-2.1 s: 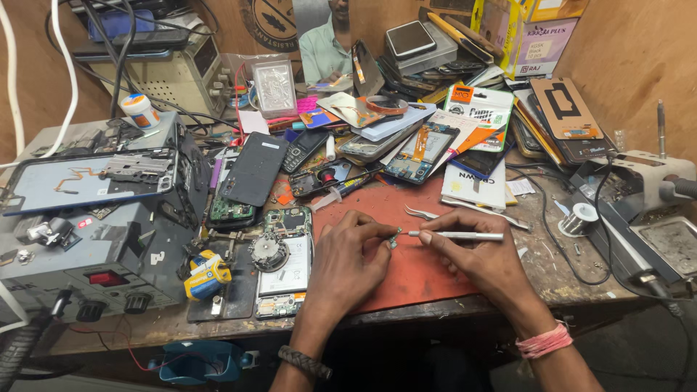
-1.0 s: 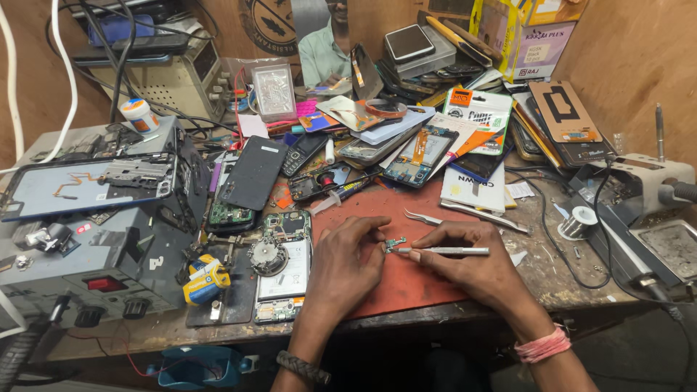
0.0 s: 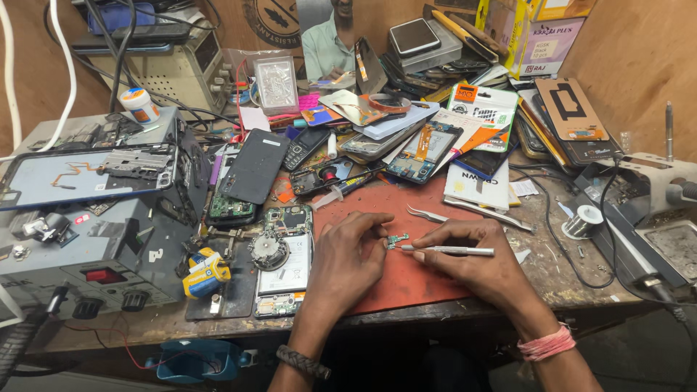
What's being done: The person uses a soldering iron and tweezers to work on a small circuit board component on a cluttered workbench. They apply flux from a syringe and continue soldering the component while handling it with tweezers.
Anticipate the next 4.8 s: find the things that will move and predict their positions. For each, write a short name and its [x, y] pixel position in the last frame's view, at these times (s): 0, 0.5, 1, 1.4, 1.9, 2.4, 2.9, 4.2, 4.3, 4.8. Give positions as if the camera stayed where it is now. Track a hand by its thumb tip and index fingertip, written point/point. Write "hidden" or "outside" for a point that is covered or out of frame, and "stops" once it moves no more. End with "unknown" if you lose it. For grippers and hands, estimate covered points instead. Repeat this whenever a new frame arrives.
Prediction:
left hand: [380, 243]/[388, 219] [378, 243]/[388, 224] [379, 242]/[388, 225] [385, 243]/[395, 234] [387, 246]/[393, 236] [386, 244]/[393, 236] [386, 245]/[393, 236] [386, 246]/[391, 223] [386, 246]/[390, 222] [386, 245]/[389, 217]
right hand: [423, 256]/[418, 245] [418, 259]/[415, 250] [423, 253]/[418, 244] [422, 251]/[421, 245] [421, 253]/[423, 249] [419, 255]/[421, 252] [420, 258]/[422, 255] [426, 243]/[428, 240] stops

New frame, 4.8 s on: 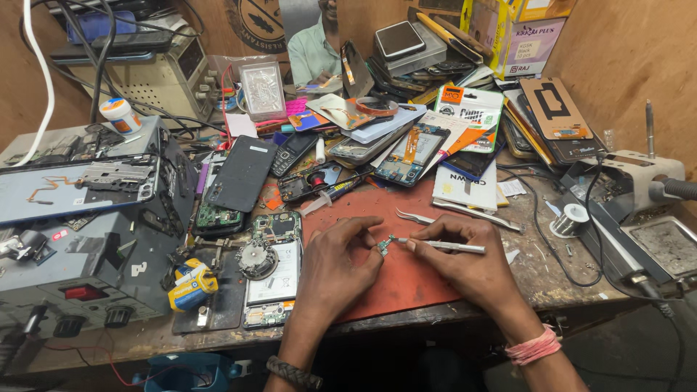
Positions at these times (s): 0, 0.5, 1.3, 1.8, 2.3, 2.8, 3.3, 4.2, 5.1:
left hand: [375, 250]/[378, 220] [375, 250]/[379, 223] [379, 249]/[377, 241] stops

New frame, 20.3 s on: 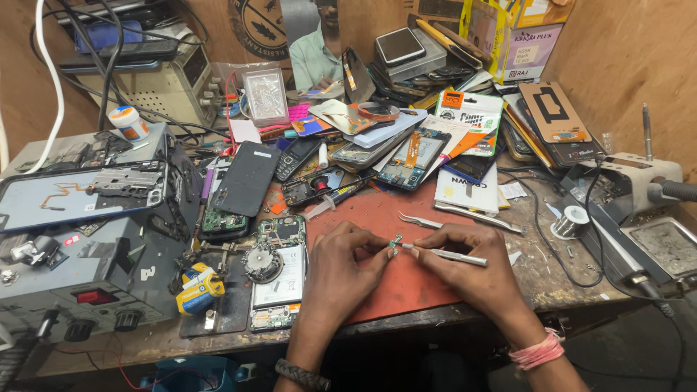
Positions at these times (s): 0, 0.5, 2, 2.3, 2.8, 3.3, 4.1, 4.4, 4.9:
small green circuit board: [394, 243] [393, 242] [386, 257] [389, 258] stops
silver precision knife: [443, 254] [469, 222] [407, 220] [408, 228] [400, 237] [397, 238] [382, 228] stops
long straight metal tweezers: [478, 218] [478, 218] [433, 195] [434, 214] [447, 232] [415, 224] [437, 220] [438, 219] [432, 227]
left hand: [391, 254]/[381, 248] [387, 249]/[381, 238] [384, 266]/[376, 253] [385, 266]/[379, 254] [394, 273]/[393, 248] [392, 271]/[388, 254] [399, 268]/[385, 256] stops
right hand: [418, 252]/[418, 247] [448, 228]/[447, 207] [431, 221]/[446, 203] [436, 227]/[437, 210] [427, 241]/[428, 236] [426, 266]/[440, 253] [416, 224]/[411, 235] [416, 225]/[415, 234] [405, 241]/[409, 241]

